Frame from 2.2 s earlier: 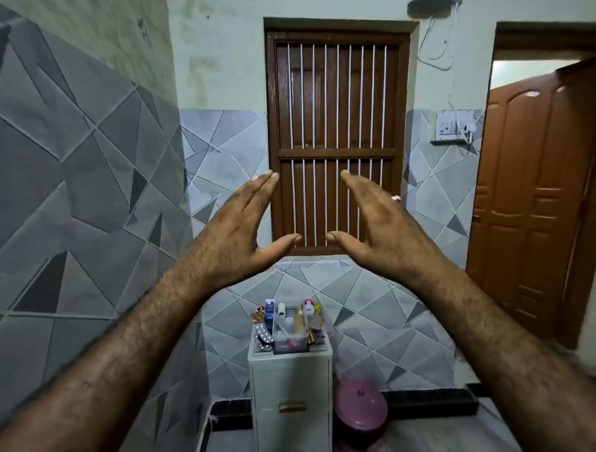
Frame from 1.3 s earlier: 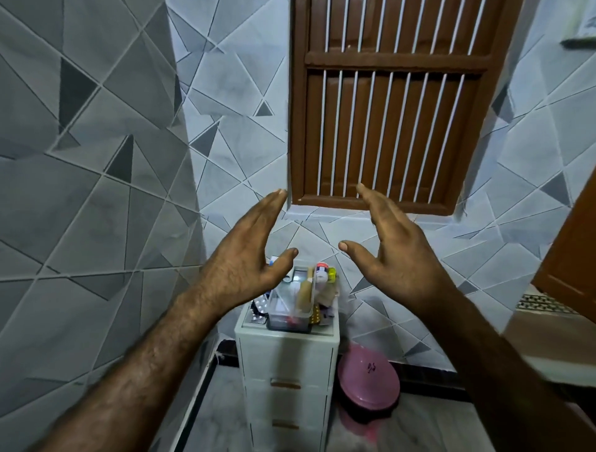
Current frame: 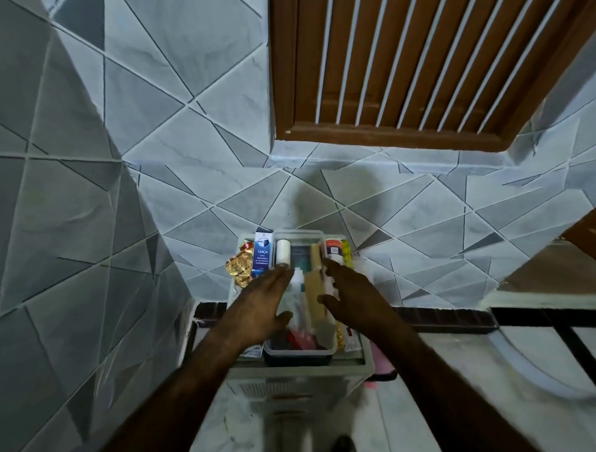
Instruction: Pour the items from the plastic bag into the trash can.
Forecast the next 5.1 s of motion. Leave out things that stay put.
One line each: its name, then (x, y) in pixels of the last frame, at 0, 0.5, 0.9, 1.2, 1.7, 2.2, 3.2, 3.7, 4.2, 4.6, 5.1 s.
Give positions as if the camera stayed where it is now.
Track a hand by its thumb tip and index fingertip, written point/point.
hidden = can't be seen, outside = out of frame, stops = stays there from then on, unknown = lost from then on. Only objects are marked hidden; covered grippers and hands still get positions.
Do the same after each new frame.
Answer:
small clear plastic bag: (296, 315) (296, 315) (300, 323) (304, 310) (372, 275) (412, 260) (449, 305) (429, 307) (406, 309) (393, 315) hidden
left hand: (293, 313)/(293, 264) (277, 339)/(289, 304) (284, 324)/(286, 310) (299, 289)/(304, 286) (376, 271)/(372, 271) (410, 263)/(409, 265) (439, 313)/(438, 313) unknown
right hand: (319, 297)/(324, 257) (313, 332)/(316, 315) (317, 323)/(311, 303) (315, 305)/(308, 284) (380, 284)/(375, 275) (416, 266)/(417, 261) (456, 313)/(463, 309) (432, 314)/(436, 316) (414, 314)/(414, 318) (397, 317)/(400, 322) (416, 313)/(414, 310)

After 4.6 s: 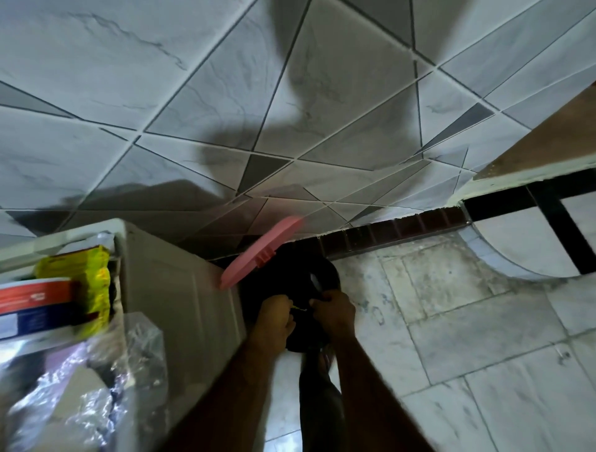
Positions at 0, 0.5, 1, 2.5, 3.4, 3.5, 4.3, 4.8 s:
clear plastic bag with beige contents: (79, 405) (79, 405) (79, 405) (55, 421) (314, 313) (315, 310) hidden hidden
left hand: (288, 303)/(287, 306) (306, 306)/(305, 299) (222, 366)/(237, 308) outside/(46, 439) (281, 324)/(289, 321) unknown
right hand: (311, 302)/(316, 308) (326, 312)/(322, 311) (244, 366)/(216, 356) outside/(69, 434) (342, 328)/(337, 312) (340, 324)/(333, 306) (316, 318)/(318, 303) (317, 290)/(319, 265)

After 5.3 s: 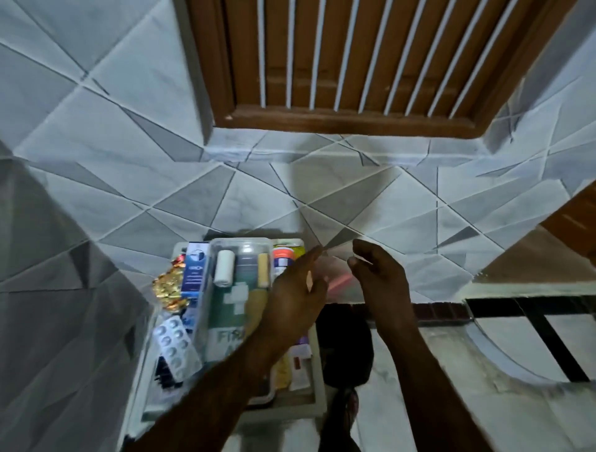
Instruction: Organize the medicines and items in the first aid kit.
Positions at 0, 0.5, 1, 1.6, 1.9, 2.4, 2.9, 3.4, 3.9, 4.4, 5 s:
blue and white medicine box: (195, 270) (195, 270) (195, 270) (195, 270) (195, 268) (197, 271) (181, 248) (198, 271) (216, 296) (208, 297) (189, 285)
red, blue and white round container: (283, 260) (283, 260) (283, 260) (283, 260) (283, 263) (285, 260) (277, 237) (247, 255) (242, 259) stops
left hand: (324, 277)/(318, 246) (212, 310)/(215, 273) (180, 314)/(191, 282) (181, 299)/(187, 268) (187, 300)/(183, 247) (196, 299)/(204, 234) (185, 280)/(186, 212) (206, 311)/(216, 235) (217, 332)/(236, 275) (213, 337)/(229, 280) (210, 304)/(210, 261)
right hand: (352, 260)/(352, 241) (271, 292)/(272, 270) (249, 295)/(249, 278) (268, 273)/(265, 257) (276, 279)/(273, 252) (280, 275)/(282, 243) (270, 249)/(280, 217) (248, 265)/(247, 241) (233, 272)/(243, 249) (245, 269)/(242, 253) (258, 249)/(255, 236)

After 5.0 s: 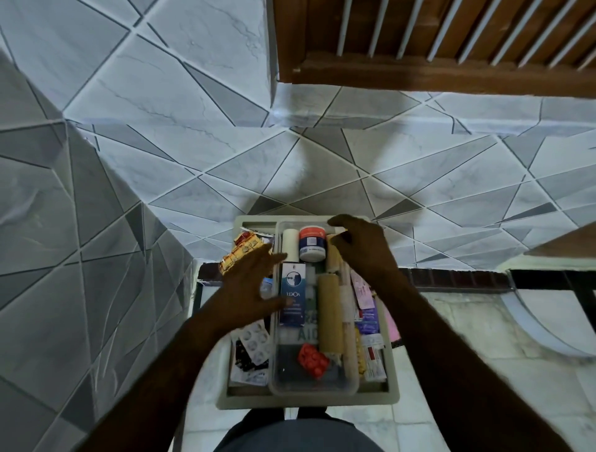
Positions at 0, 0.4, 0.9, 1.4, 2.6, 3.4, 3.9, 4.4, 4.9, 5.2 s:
silver blister pack of large round pills: (254, 340) (254, 340) (251, 335) (250, 332) (253, 333) (300, 300) (311, 293) (311, 294) hidden hidden
pink medicine strip: (362, 291) (362, 291) (357, 281) (359, 289) (361, 282) (323, 265) (316, 280) stops
left hand: (292, 299)/(285, 250) (242, 303)/(233, 293) (238, 305)/(226, 302) (235, 270)/(224, 271) (248, 318)/(237, 308) (305, 265)/(302, 263) (307, 266)/(301, 256) (244, 261)/(239, 259) (257, 327)/(233, 311) (256, 326)/(239, 312)
right hand: (334, 237)/(330, 221) (379, 270)/(380, 264) (349, 291)/(358, 282) (360, 269)/(362, 274) (356, 274)/(366, 282) (325, 265)/(331, 271) (320, 269)/(323, 272) (386, 278)/(386, 281) (351, 303)/(367, 293) (350, 303)/(363, 298)

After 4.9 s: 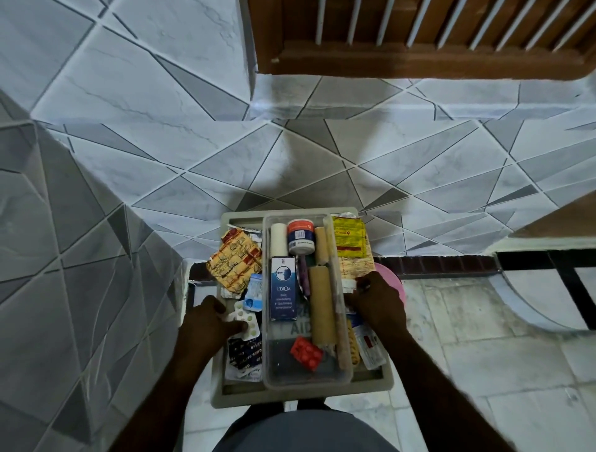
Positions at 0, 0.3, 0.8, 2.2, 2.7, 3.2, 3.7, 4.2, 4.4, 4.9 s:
small white blister pack: (245, 322) (245, 322) (244, 324) (303, 306) (303, 309) hidden hidden hidden hidden hidden
silver printed medicine strip: (349, 291) (348, 289) (351, 282) (308, 274) (308, 274) hidden hidden hidden hidden hidden
dark blue printed medicine strip: (245, 352) (245, 352) (245, 352) (245, 352) (245, 352) (245, 352) (248, 354) (235, 334) (238, 312) (308, 327)
gold blister pack: (353, 344) (353, 344) (353, 344) (353, 344) (353, 344) (353, 344) (354, 346) (361, 312) (357, 288) (318, 275)
left hand: (249, 323)/(224, 309) (248, 323)/(230, 310) (245, 304)/(239, 309) (301, 305)/(297, 308) (302, 290)/(294, 287) (226, 281)/(222, 288) (253, 345)/(230, 339) (223, 326)/(220, 325) (222, 297)/(223, 292) (293, 313)/(294, 310)
right hand: (342, 293)/(358, 283) (341, 294)/(354, 288) (352, 271)/(357, 281) (312, 261)/(312, 261) (315, 260)/(315, 261) (369, 310)/(372, 312) (343, 332)/(352, 323) (363, 302)/(366, 302) (360, 277)/(365, 277) (323, 260)/(327, 255)

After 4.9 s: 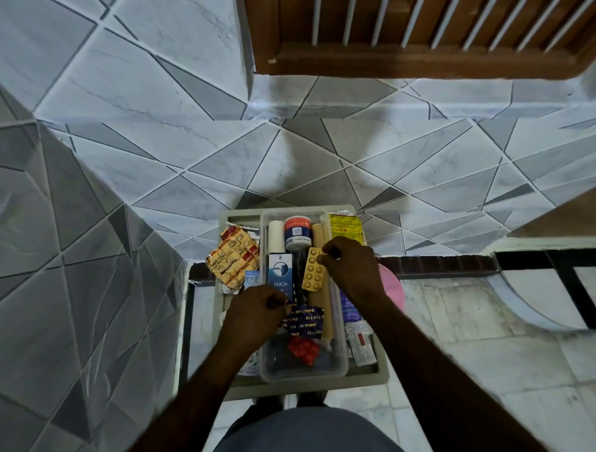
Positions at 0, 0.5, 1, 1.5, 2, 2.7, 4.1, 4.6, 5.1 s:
dark blue printed medicine strip: (304, 321) (305, 284) (312, 265) (319, 265) (316, 272) (316, 272) (316, 272) hidden hidden
gold blister pack: (314, 269) (318, 257) (318, 257) (318, 257) (318, 257) (318, 257) hidden hidden hidden
long white blister pack of small pills: (232, 323) (232, 323) (232, 323) (232, 323) (232, 323) (236, 338) (272, 247) (278, 243) (278, 242)
purple medicine strip: (349, 308) (349, 308) (349, 308) (349, 308) (350, 300) (349, 297) (313, 262) (300, 252) (300, 252)
left hand: (289, 307)/(290, 304) (291, 287)/(288, 278) (308, 276)/(305, 270) (315, 269)/(308, 253) (227, 268)/(227, 268) (247, 328)/(218, 316) (273, 240)/(264, 225) (275, 230)/(269, 228) (277, 242)/(267, 228)
right hand: (319, 256)/(323, 251) (342, 258)/(340, 260) (345, 266)/(343, 268) (349, 274)/(348, 271) (345, 306)/(362, 297) (350, 297)/(355, 300) (328, 262)/(330, 267) (313, 261)/(312, 256) (304, 275)/(307, 268)

